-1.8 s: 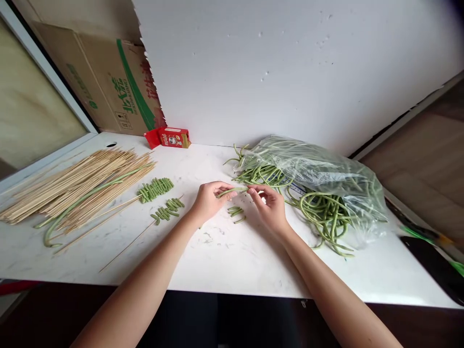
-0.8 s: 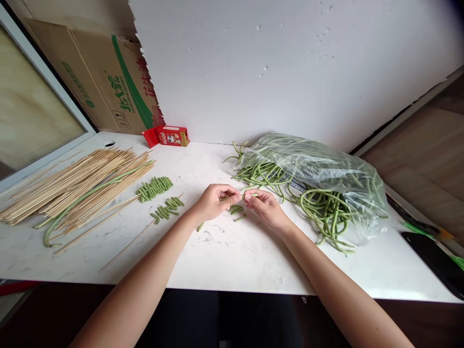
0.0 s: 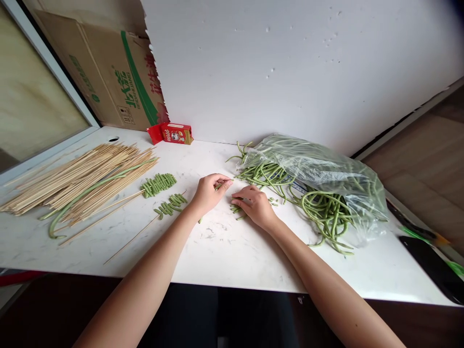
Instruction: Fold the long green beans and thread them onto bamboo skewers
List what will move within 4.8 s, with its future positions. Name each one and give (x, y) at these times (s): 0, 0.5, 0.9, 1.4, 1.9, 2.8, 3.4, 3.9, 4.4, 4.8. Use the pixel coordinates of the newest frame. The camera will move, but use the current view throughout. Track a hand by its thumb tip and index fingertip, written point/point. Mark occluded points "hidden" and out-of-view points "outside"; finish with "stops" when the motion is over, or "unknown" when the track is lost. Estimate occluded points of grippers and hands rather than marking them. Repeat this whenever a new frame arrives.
long green bean: (220, 185) (227, 189) (233, 190) (235, 191) (235, 190) (231, 195) (227, 192) (222, 185) (234, 187) (235, 187)
left hand: (233, 182)/(232, 181) (239, 191)/(238, 188) (242, 194)/(239, 187) (241, 193)/(238, 190) (239, 191)/(237, 190) (236, 194)/(238, 196) (233, 193)/(236, 195) (232, 184)/(232, 184) (234, 187)/(239, 185) (233, 189)/(235, 176)
right hand: (233, 200)/(230, 197) (244, 191)/(242, 185) (246, 188)/(244, 190) (243, 193)/(241, 191) (245, 192)/(244, 191) (244, 200)/(239, 199) (243, 200)/(243, 202) (236, 197)/(232, 195) (248, 187)/(241, 188) (245, 189)/(244, 188)

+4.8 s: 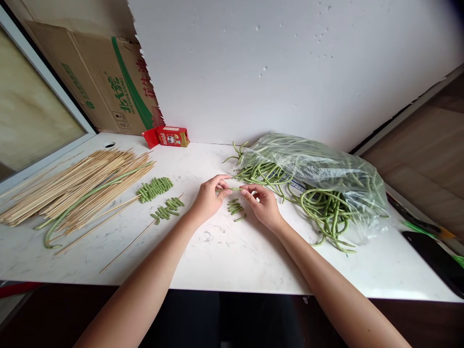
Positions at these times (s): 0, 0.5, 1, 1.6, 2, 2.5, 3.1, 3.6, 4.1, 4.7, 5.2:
long green bean: (232, 189) (233, 193) (231, 195) (218, 187) (220, 181) (226, 190) (228, 191) (228, 194) (217, 183) (223, 188) (228, 187)
left hand: (230, 190)/(232, 177) (234, 194)/(237, 183) (232, 195)/(236, 198) (227, 185)/(231, 184) (220, 183)/(226, 177) (230, 192)/(234, 180) (230, 192)/(234, 193) (229, 193)/(235, 195) (225, 177)/(224, 178) (231, 181)/(224, 178) (237, 187)/(233, 188)
right hand: (242, 189)/(241, 189) (239, 195)/(237, 195) (240, 197)/(238, 200) (242, 193)/(238, 192) (231, 196)/(230, 198) (234, 191)/(232, 187) (235, 193)/(234, 194) (239, 195)/(237, 201) (232, 193)/(230, 193) (229, 199)/(228, 194) (238, 188)/(235, 190)

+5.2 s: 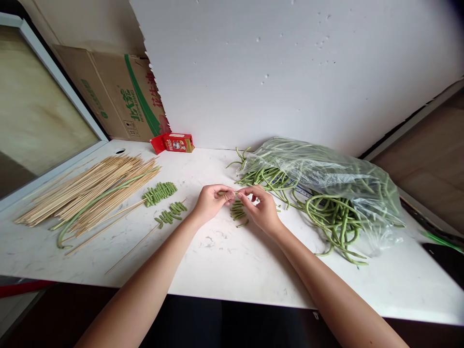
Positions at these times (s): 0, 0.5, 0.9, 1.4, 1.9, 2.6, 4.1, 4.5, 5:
left hand: (238, 193)/(235, 193) (235, 195)/(235, 198) (234, 195)/(234, 198) (237, 196)/(235, 197) (234, 192)/(236, 193) (237, 194)/(236, 197) (233, 189)/(235, 184) (233, 190)/(231, 179) (238, 194)/(234, 183)
right hand: (239, 194)/(237, 196) (238, 197)/(236, 201) (239, 198)/(237, 202) (240, 198)/(240, 205) (241, 194)/(239, 197) (239, 196)/(237, 199) (261, 193)/(257, 196) (236, 204)/(237, 203) (241, 197)/(240, 194)

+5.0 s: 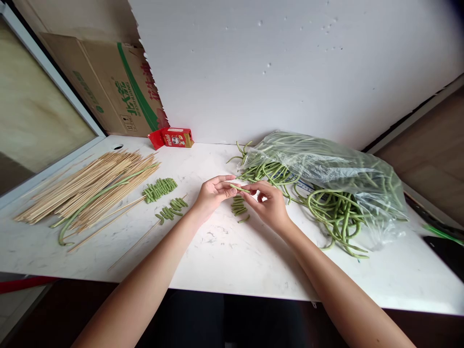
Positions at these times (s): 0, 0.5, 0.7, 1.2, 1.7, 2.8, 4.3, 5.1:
long green bean: (240, 189) (239, 191) (239, 191) (244, 188) (243, 186) (209, 189) (205, 194) (205, 195)
bamboo skewer with bean pieces: (157, 222) (157, 222) (157, 222) (157, 222) (154, 224) (171, 222) (175, 223) (175, 224)
left hand: (239, 190)/(235, 178) (240, 190)/(235, 180) (239, 188)/(234, 179) (205, 195)/(205, 187) (145, 237)/(146, 236) (154, 240)/(157, 237) stops
right hand: (242, 192)/(241, 189) (240, 194)/(239, 193) (240, 192)/(240, 196) (247, 188)/(245, 190) (247, 188)/(246, 192) (210, 188)/(211, 197) (207, 194)/(207, 198) (206, 195)/(207, 199)

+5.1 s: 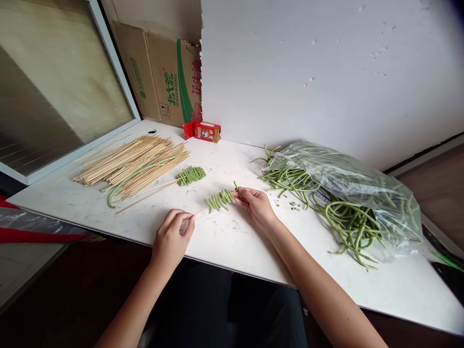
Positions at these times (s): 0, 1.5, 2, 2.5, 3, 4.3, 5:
bamboo skewer with bean pieces: (207, 208) (206, 210) (205, 210) (205, 210) (205, 210) (197, 202) (175, 182)
left hand: (193, 219)/(193, 218) (192, 220)/(193, 218) (193, 219)/(193, 219) (192, 220)/(193, 220) (192, 219)/(192, 220) (182, 211)/(184, 212) (163, 181)/(163, 184)
right hand: (239, 187)/(237, 191) (237, 192)/(235, 195) (236, 193)/(235, 198) (236, 194)/(235, 199) (235, 195)/(235, 200) (261, 175)/(251, 187) (253, 179)/(243, 187)

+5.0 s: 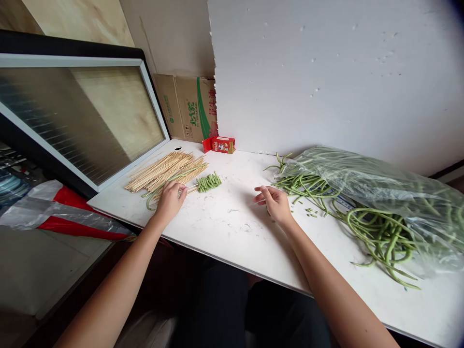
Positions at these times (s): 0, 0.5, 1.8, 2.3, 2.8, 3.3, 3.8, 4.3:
bare bamboo skewer: hidden hidden hidden hidden (190, 139) (232, 199) (235, 205) (234, 206)
short green bean piece: hidden hidden hidden hidden (278, 220) (277, 219) (274, 194) (270, 193)
left hand: (186, 189)/(186, 191) (186, 188)/(185, 190) (166, 177)/(167, 176) (162, 166)/(164, 167) (176, 152)/(177, 153) (218, 209)/(221, 208) (221, 218)/(225, 215) (221, 221)/(226, 215)
right hand: (261, 185)/(255, 193) (261, 185)/(255, 191) (262, 186)/(259, 189) (261, 187)/(259, 190) (282, 177)/(276, 181) (283, 222)/(280, 220) (276, 195)/(276, 198) (273, 195)/(271, 193)

